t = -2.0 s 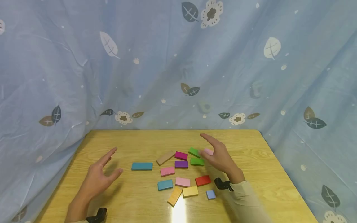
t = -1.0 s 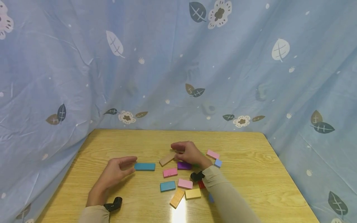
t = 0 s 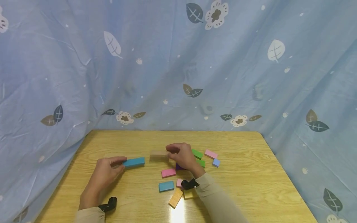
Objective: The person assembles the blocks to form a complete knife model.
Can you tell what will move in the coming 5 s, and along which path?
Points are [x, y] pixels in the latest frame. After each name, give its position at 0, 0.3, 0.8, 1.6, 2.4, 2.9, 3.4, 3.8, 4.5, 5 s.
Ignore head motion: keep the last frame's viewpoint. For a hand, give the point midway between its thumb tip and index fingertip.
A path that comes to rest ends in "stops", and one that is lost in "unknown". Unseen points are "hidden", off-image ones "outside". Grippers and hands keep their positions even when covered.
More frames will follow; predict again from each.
long teal block: [134, 162] [131, 162] [144, 165] [149, 166] stops
long tan wooden block: [160, 156] [156, 162] [165, 167] [170, 166] stops
left hand: [126, 164] [122, 164] [137, 165] [142, 166] stops
right hand: [167, 153] [162, 161] [172, 167] [178, 166] [176, 166] [176, 167] [176, 167] [175, 167] [184, 164] [200, 168]

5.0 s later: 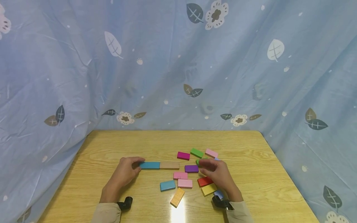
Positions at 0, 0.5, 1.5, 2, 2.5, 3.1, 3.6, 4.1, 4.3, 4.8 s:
right hand: [201, 168] [200, 169] [195, 168] [193, 167] [189, 167] [189, 167] [205, 162] [211, 162] [211, 161] [207, 158]

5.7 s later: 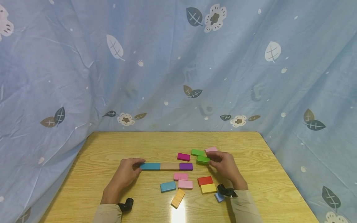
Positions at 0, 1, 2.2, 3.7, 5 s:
green block: [204, 160] [199, 166] stops
light pink block: [211, 150] [211, 150] [211, 150] [211, 149] [229, 165]
right hand: [209, 160] [204, 167] [216, 157] [216, 147] [235, 165]

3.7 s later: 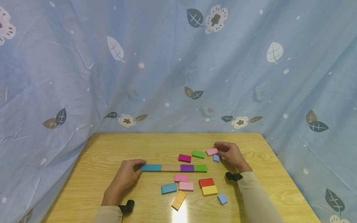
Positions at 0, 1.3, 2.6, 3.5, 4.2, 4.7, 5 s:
light pink block: [212, 151] [230, 167] [213, 168] stops
right hand: [217, 149] [236, 167] [218, 168] [218, 168] [202, 172] [190, 177] [188, 179]

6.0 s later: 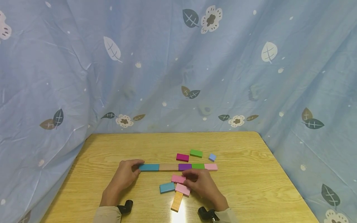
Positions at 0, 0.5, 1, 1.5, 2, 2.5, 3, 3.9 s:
bright pink block: [178, 179] [179, 178] [192, 174] [192, 175] [191, 175] [190, 174] stops
right hand: [183, 181] [184, 179] [195, 175] [195, 175] [193, 177] [191, 176] stops

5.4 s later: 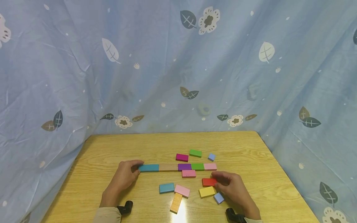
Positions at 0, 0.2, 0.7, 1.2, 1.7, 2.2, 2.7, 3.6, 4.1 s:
red block: [209, 182] [209, 182] [209, 178] [189, 175] [175, 174] stops
right hand: [214, 181] [214, 182] [214, 178] [194, 174] [179, 173] [179, 174] [178, 175] [177, 176] [194, 178]

